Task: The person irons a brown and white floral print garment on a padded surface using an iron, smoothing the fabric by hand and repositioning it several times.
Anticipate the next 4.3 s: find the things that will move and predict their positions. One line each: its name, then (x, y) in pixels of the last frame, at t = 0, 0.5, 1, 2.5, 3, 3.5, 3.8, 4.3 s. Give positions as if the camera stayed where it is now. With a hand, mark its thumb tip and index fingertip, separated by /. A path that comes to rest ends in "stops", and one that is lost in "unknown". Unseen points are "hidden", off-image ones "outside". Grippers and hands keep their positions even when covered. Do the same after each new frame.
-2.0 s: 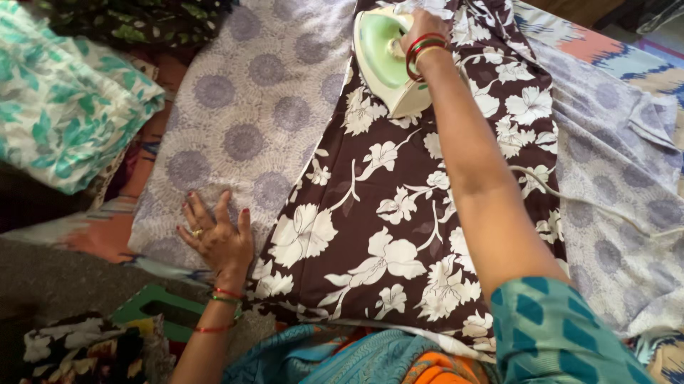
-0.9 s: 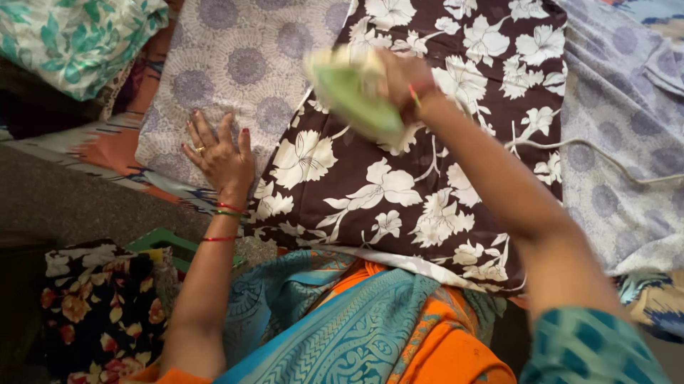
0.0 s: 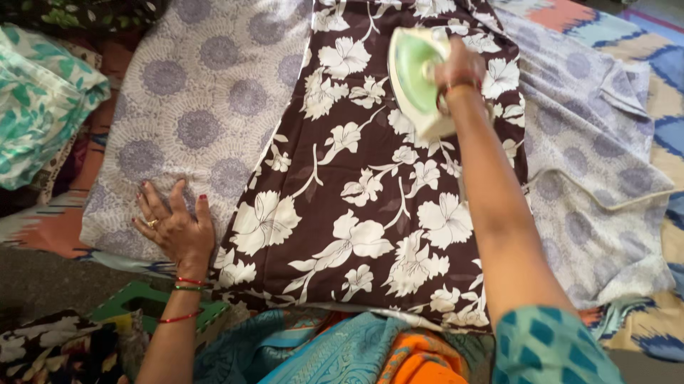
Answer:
green and white electric iron: (423, 80) (413, 153) (371, 42) (485, 98) (524, 166) (501, 130) (478, 247) (445, 91)
left hand: (202, 196)/(180, 183) (203, 197)/(180, 183) (210, 195)/(187, 181) (209, 199)/(186, 183) (206, 198)/(186, 189) (202, 208)/(179, 191) (197, 215)/(177, 201) (202, 210)/(180, 195)
right hand: (430, 66)/(446, 48) (434, 149)/(441, 121) (379, 19)/outside (504, 84)/(515, 64) (546, 165)/(560, 148) (516, 122)/(526, 104) (500, 253)/(508, 225) (456, 77)/(466, 56)

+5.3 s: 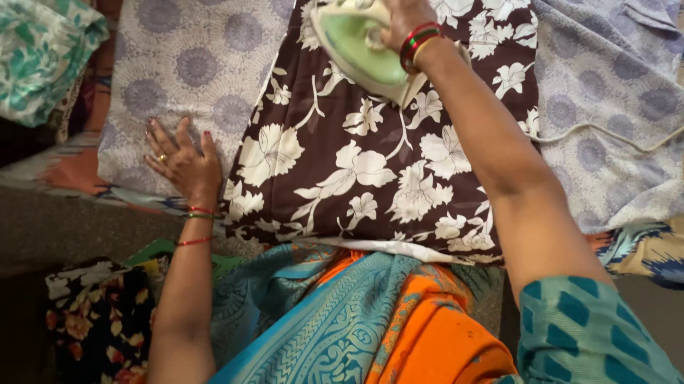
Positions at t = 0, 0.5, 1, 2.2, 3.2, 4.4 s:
green and white electric iron: (366, 45) (481, 211) (478, 69) hidden (338, 92) (415, 54)
right hand: (378, 37)/(385, 4) (498, 213)/(505, 183) (495, 57)/(511, 40) unknown

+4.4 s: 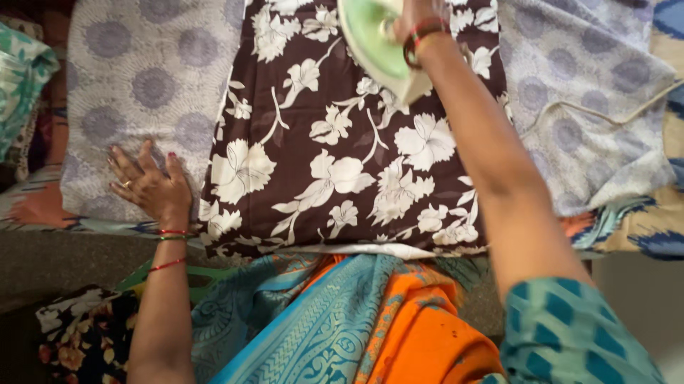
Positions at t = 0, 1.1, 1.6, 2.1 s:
green and white electric iron: (382, 37) (472, 46) (455, 166) hidden
right hand: (395, 16)/(411, 2) (487, 31)/(506, 15) (469, 164)/(486, 142) unknown

